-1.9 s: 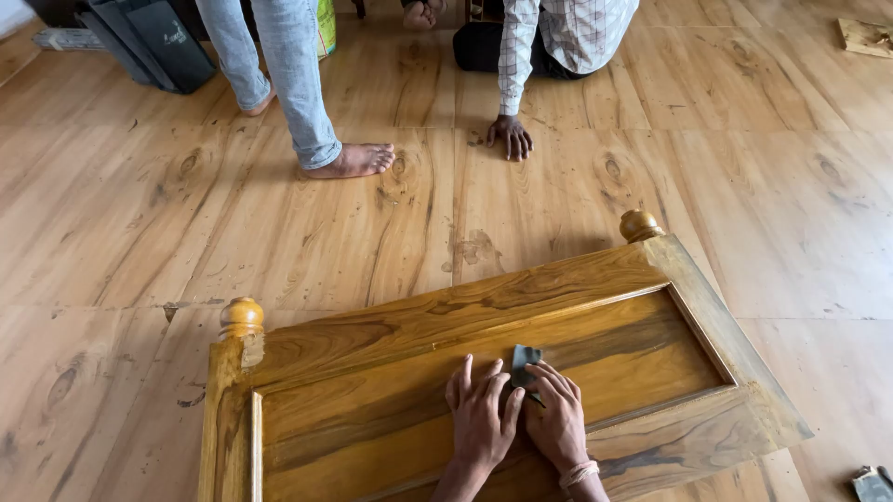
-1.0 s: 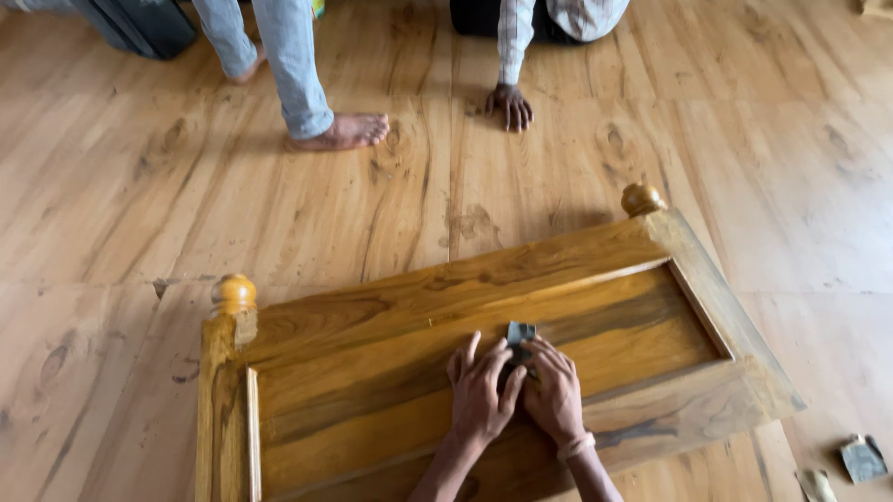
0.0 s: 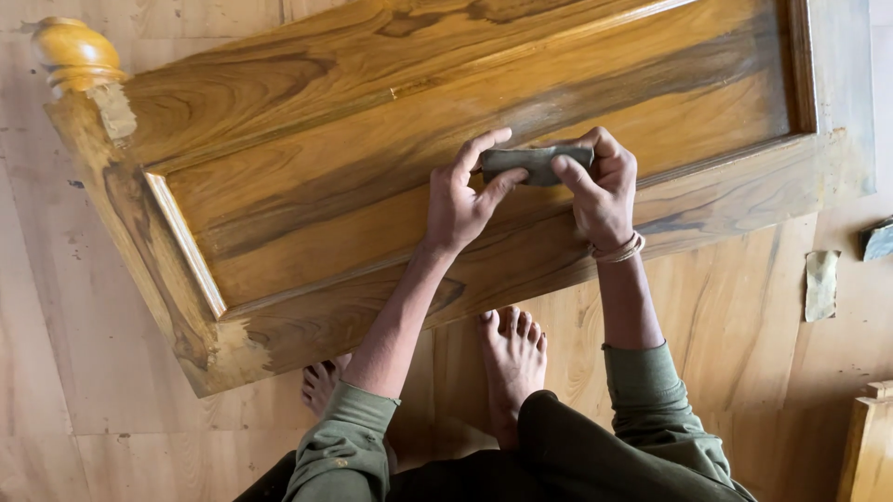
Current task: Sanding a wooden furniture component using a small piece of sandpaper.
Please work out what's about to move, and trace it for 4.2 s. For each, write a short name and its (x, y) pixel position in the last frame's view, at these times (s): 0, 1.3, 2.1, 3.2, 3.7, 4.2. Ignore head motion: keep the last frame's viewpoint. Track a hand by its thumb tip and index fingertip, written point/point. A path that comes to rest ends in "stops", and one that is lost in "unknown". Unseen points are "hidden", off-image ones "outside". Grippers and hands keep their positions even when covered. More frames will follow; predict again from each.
small dark grey sandpaper piece: (536, 165) hidden hidden hidden (766, 101) hidden
left hand: (525, 175)/(504, 128) (554, 221)/(564, 204) (552, 217)/(560, 202) (576, 210)/(609, 177) (581, 208)/(609, 174) (587, 211)/(607, 174)

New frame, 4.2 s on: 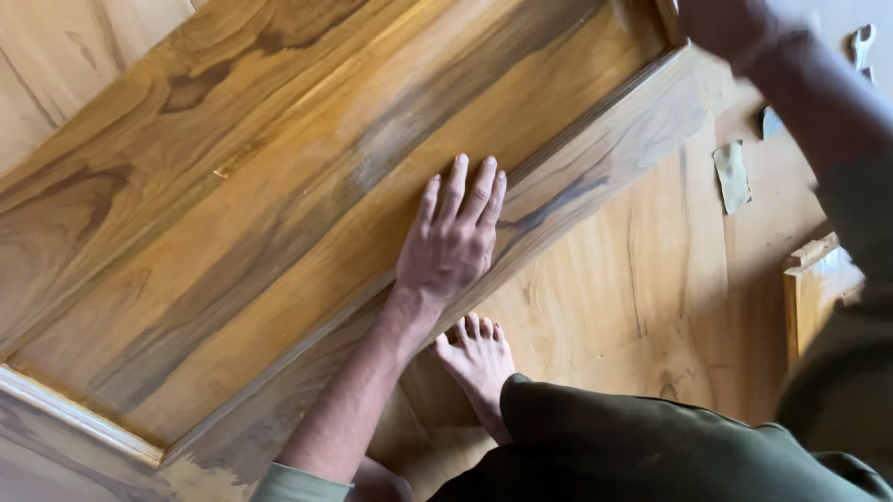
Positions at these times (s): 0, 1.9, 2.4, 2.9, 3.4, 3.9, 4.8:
small dark grey sandpaper piece: hidden (719, 36) (678, 23) outside outside outside outside
left hand: (498, 222)/(505, 177) (500, 222)/(504, 175) (502, 222)/(508, 172) (578, 225)/(548, 159) (587, 212)/(558, 151) (589, 217)/(559, 151) (585, 180)/(564, 127)

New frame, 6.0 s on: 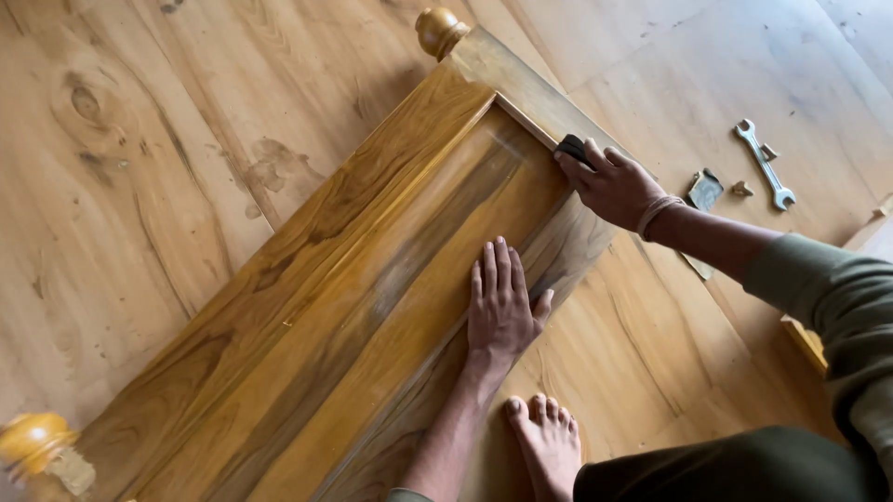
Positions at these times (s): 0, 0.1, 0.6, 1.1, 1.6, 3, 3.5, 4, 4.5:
small dark grey sandpaper piece: (573, 149) (571, 139) (595, 166) (542, 233) (494, 304) (345, 425) (307, 487) outside outside
left hand: (550, 291)/(509, 247) (552, 292)/(512, 248) (553, 296)/(513, 254) (531, 316)/(501, 275) (403, 486)/(408, 417) outside outside outside outside
right hand: (584, 184)/(567, 163) (578, 172)/(557, 146) (605, 202)/(576, 180) (573, 238)/(546, 229) (532, 315)/(506, 298) (373, 468)/(348, 451) outside/(304, 499) outside outside

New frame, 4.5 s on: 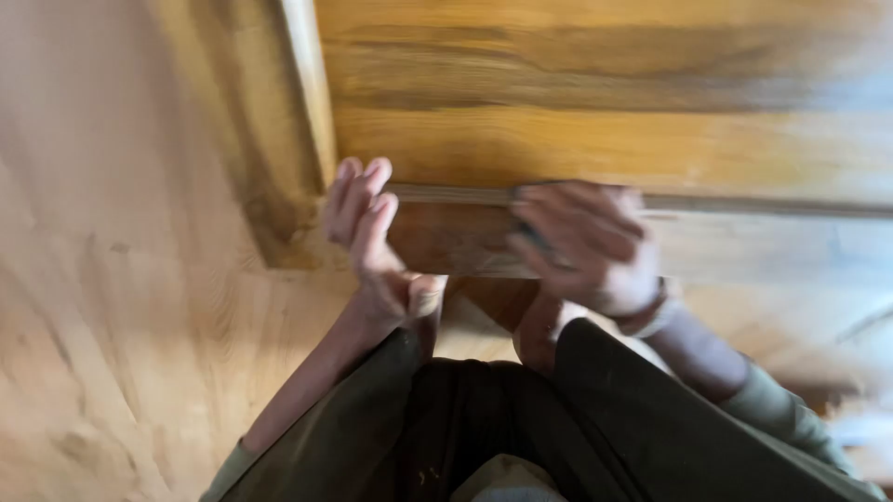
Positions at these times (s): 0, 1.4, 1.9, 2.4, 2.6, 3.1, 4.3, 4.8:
small dark grey sandpaper piece: (532, 216) (287, 166) (268, 123) (247, 72) (280, 190) (295, 197) (316, 112) (328, 198)
left hand: (433, 281)/(387, 194) (238, 322)/(167, 200) (249, 319)/(168, 204) (251, 317)/(168, 200) (241, 334)/(160, 207) (149, 280)/(121, 112) (239, 260)/(177, 88) (264, 260)/(205, 94)
right hand: (526, 230)/(530, 204) (340, 219)/(290, 196) (322, 119)/(245, 72) (319, 150)/(251, 117) (316, 253)/(265, 203) (317, 226)/(310, 183) (289, 107)/(306, 99) (319, 176)/(318, 158)

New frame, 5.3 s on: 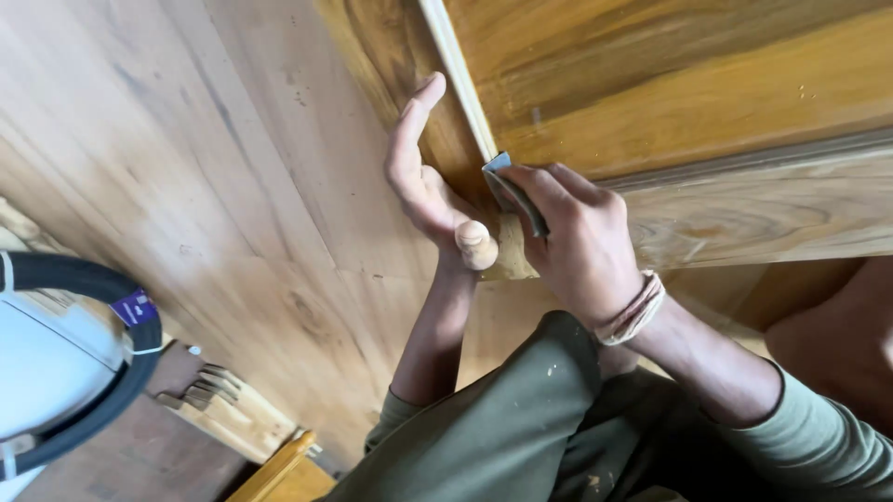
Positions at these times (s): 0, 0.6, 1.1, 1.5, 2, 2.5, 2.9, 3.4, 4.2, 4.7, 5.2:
small dark grey sandpaper piece: (512, 190) (482, 132) (494, 185) (527, 188) (535, 250) (559, 247) (537, 215) (532, 252) (754, 1) hidden hidden
left hand: (473, 243)/(407, 112) (485, 245)/(400, 116) (459, 247)/(398, 128) (464, 228)/(415, 127) (480, 217)/(436, 134) (487, 219)/(435, 140) (480, 220)/(421, 143) (459, 220)/(430, 131) (526, 141)/(471, 93) (560, 138)/(498, 80) (583, 137)/(514, 78)
right hand: (518, 198)/(500, 152) (481, 149)/(475, 71) (483, 203)/(490, 173) (515, 203)/(533, 192) (544, 237)/(515, 221) (577, 238)/(537, 228) (537, 210)/(520, 200) (539, 231)/(508, 226) (733, 14)/outside outside (809, 20)/outside

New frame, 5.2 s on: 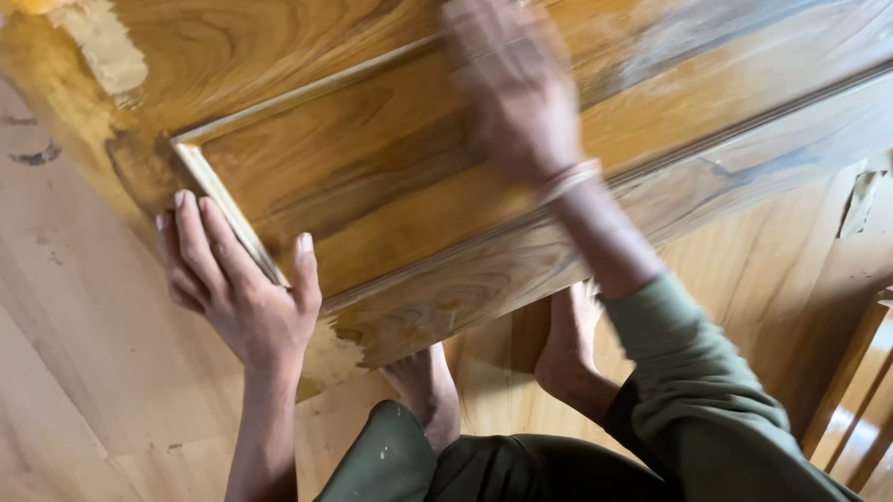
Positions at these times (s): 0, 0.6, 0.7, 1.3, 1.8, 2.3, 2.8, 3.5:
small dark grey sandpaper piece: hidden hidden hidden hidden outside outside (291, 91) (244, 105)
left hand: (306, 234)/(204, 202) (330, 223)/(228, 187) (334, 218)/(239, 184) (343, 212)/(247, 184) (336, 198)/(243, 170) (310, 200)/(207, 161) (292, 214)/(187, 186) (289, 212)/(193, 189)
right hand: (438, 92)/(407, 32) outside unknown

